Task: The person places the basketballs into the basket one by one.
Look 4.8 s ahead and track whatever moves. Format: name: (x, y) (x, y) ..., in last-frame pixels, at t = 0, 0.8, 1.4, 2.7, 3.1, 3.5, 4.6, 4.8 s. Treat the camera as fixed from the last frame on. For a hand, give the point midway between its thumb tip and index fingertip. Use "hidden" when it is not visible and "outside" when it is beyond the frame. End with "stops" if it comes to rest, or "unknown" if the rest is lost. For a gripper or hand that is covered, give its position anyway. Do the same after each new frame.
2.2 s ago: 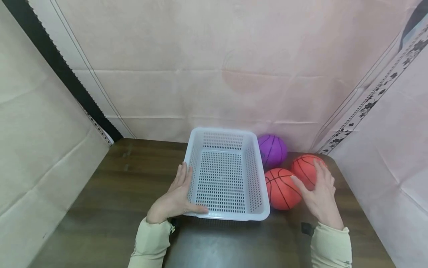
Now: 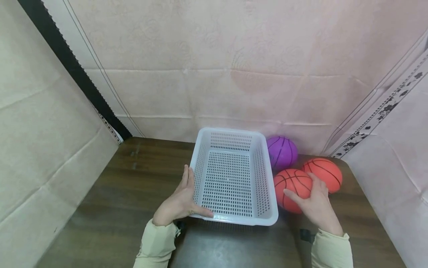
orange mini basketball: (294, 191) (301, 182) (299, 181) (284, 183) (278, 185) (273, 186) (256, 191) (254, 191)
right hand: (297, 180) (308, 175) (307, 176) (291, 179) (284, 180) (279, 181) (259, 186) (257, 186)

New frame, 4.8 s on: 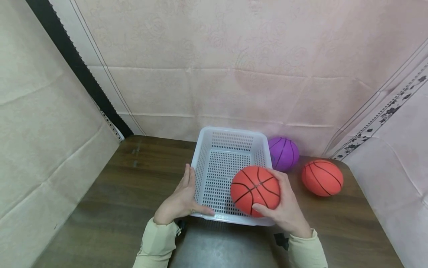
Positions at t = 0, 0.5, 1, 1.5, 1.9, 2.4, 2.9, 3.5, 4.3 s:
orange mini basketball: (255, 191) (253, 191) (249, 192) (246, 193) (246, 193) (238, 190) (241, 195) stops
right hand: (258, 186) (255, 187) (250, 188) (246, 189) (245, 190) (247, 190) (264, 181) (317, 175) (330, 177)

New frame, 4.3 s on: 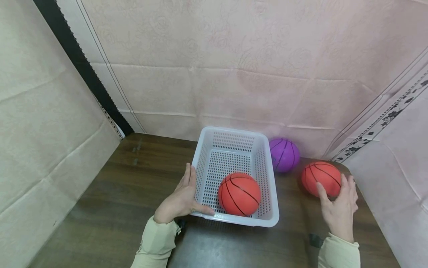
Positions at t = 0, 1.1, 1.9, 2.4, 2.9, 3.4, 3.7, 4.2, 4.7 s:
orange mini basketball: (322, 180) (315, 184) (312, 190) (309, 191) (306, 191) (306, 193) (306, 194) (309, 193) (316, 188)
right hand: (330, 179) (320, 179) (317, 189) (319, 183) (312, 185) (311, 188) (309, 186) (312, 185) (319, 181)

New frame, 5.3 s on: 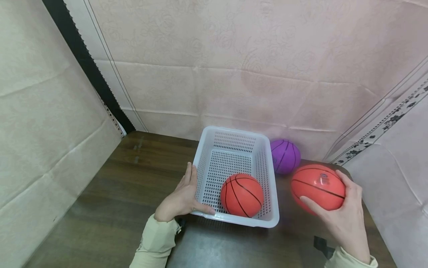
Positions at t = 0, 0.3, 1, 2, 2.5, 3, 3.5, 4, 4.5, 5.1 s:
orange mini basketball: (318, 189) (312, 191) (299, 195) (285, 199) (274, 196) (268, 189) (258, 174) (227, 193) stops
right hand: (318, 184) (311, 188) (297, 192) (280, 197) (271, 195) (267, 190) (267, 187) (258, 190) (251, 191) (257, 190)

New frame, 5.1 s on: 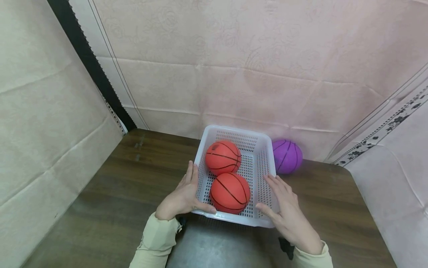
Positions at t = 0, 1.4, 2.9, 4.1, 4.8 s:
purple mini basketball: (287, 156) (287, 156) (292, 160) (280, 168) (248, 164)
right hand: (259, 190) (300, 156) (300, 154) (284, 162) (264, 168)

